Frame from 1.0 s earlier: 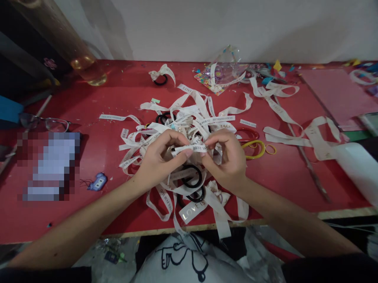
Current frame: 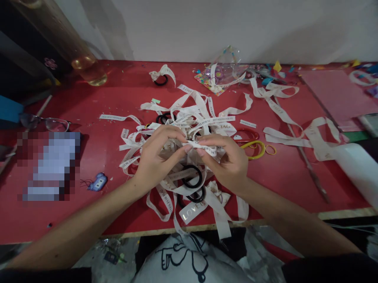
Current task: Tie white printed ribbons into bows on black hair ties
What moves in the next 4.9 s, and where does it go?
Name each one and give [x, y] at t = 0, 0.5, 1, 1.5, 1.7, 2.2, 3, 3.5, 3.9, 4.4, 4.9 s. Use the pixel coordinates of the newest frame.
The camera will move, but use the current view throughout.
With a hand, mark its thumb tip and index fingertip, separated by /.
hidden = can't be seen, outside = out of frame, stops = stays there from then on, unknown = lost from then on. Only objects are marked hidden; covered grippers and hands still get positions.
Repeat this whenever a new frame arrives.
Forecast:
left hand: [189, 147]/[188, 143] [191, 150]/[190, 150] [192, 153]/[189, 147] [192, 150]/[189, 145] [187, 148]/[185, 141] [187, 146]/[184, 146] [189, 151]/[189, 148] stops
right hand: [199, 150]/[198, 145] [198, 150]/[197, 144] [198, 150]/[201, 142] [204, 143]/[199, 143] [196, 148]/[196, 144] [195, 150]/[198, 139] [197, 150]/[205, 141] [197, 151]/[203, 145] [197, 152]/[203, 146] stops

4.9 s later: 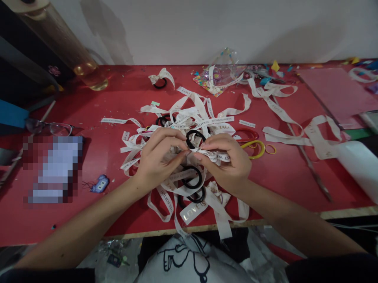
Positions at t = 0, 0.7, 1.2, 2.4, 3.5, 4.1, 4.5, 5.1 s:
white printed ribbon bow on black hair tie: [200, 150] [199, 151] [200, 148] [197, 146] [195, 141] [191, 141] [192, 141] [193, 146]
left hand: [188, 149]/[187, 149] [192, 154]/[189, 153] [191, 155]/[191, 154] [191, 152]/[189, 153] [189, 145]/[189, 144] [186, 140]/[183, 139] [189, 143]/[185, 142] [190, 146]/[187, 148]
right hand: [196, 154]/[201, 150] [197, 155]/[201, 148] [198, 151]/[202, 138] [199, 141]/[200, 135] [187, 156]/[193, 144] [191, 152]/[195, 140] [195, 150]/[199, 147] [192, 149]/[193, 147]

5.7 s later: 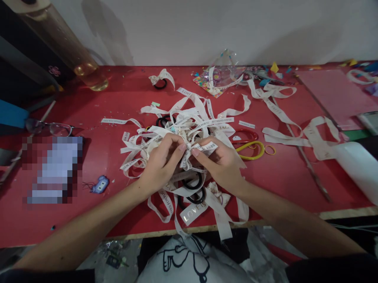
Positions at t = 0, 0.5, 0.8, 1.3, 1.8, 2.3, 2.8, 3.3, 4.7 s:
left hand: [185, 145]/[184, 148] [186, 143]/[186, 146] [181, 140]/[181, 142] [179, 139]/[180, 141] [183, 144]/[184, 144] [194, 151]/[194, 149] [190, 144]/[189, 148] [193, 142]/[187, 153] [191, 153]/[190, 151]
right hand: [193, 150]/[196, 150] [203, 140]/[197, 149] [199, 150]/[196, 154] [190, 159]/[192, 148] [192, 157]/[193, 140] [198, 145]/[197, 145] [198, 146]/[199, 145] [197, 145]/[197, 149] [196, 144]/[195, 145]

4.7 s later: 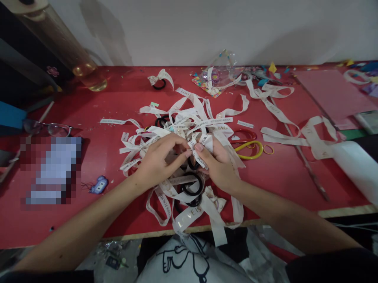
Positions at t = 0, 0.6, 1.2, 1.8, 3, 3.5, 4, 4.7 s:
white printed ribbon bow on black hair tie: [196, 149] [194, 153] [191, 154] [193, 150] [186, 146] [191, 150] [189, 150] [193, 152]
left hand: [190, 153]/[188, 151] [189, 157]/[189, 159] [189, 162]/[186, 162] [189, 155]/[184, 154] [183, 143]/[177, 126] [188, 153]/[187, 146] [185, 146]/[184, 142] [189, 150]/[187, 151]
right hand: [194, 144]/[194, 145] [191, 149]/[192, 149] [188, 152]/[189, 151] [191, 144]/[192, 149] [192, 149]/[187, 150] [195, 151]/[191, 155] [194, 153]/[184, 154] [194, 150]/[194, 155]

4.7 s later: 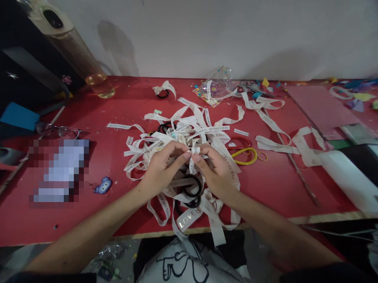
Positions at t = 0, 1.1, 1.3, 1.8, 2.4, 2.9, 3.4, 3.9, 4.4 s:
left hand: [190, 154]/[188, 155] [203, 168]/[199, 174] [201, 170]/[194, 175] [194, 156]/[188, 171] [201, 167]/[193, 178] [196, 158]/[190, 162] stops
right hand: [194, 154]/[194, 159] [200, 151]/[202, 160] [201, 152]/[204, 163] [195, 155]/[201, 166] [198, 151]/[203, 159] [200, 151]/[203, 161] [198, 158]/[203, 163] stops

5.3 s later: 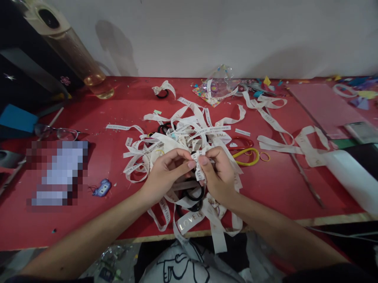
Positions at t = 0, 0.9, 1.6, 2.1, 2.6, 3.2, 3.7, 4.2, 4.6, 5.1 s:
left hand: [196, 162]/[191, 161] [193, 157]/[189, 164] [196, 162]/[190, 155] [201, 174]/[192, 155] [198, 173]/[191, 157] [192, 155]/[187, 161] [199, 172]/[198, 168] [194, 166]/[193, 170] [191, 171]/[189, 178] [197, 175]/[193, 171]

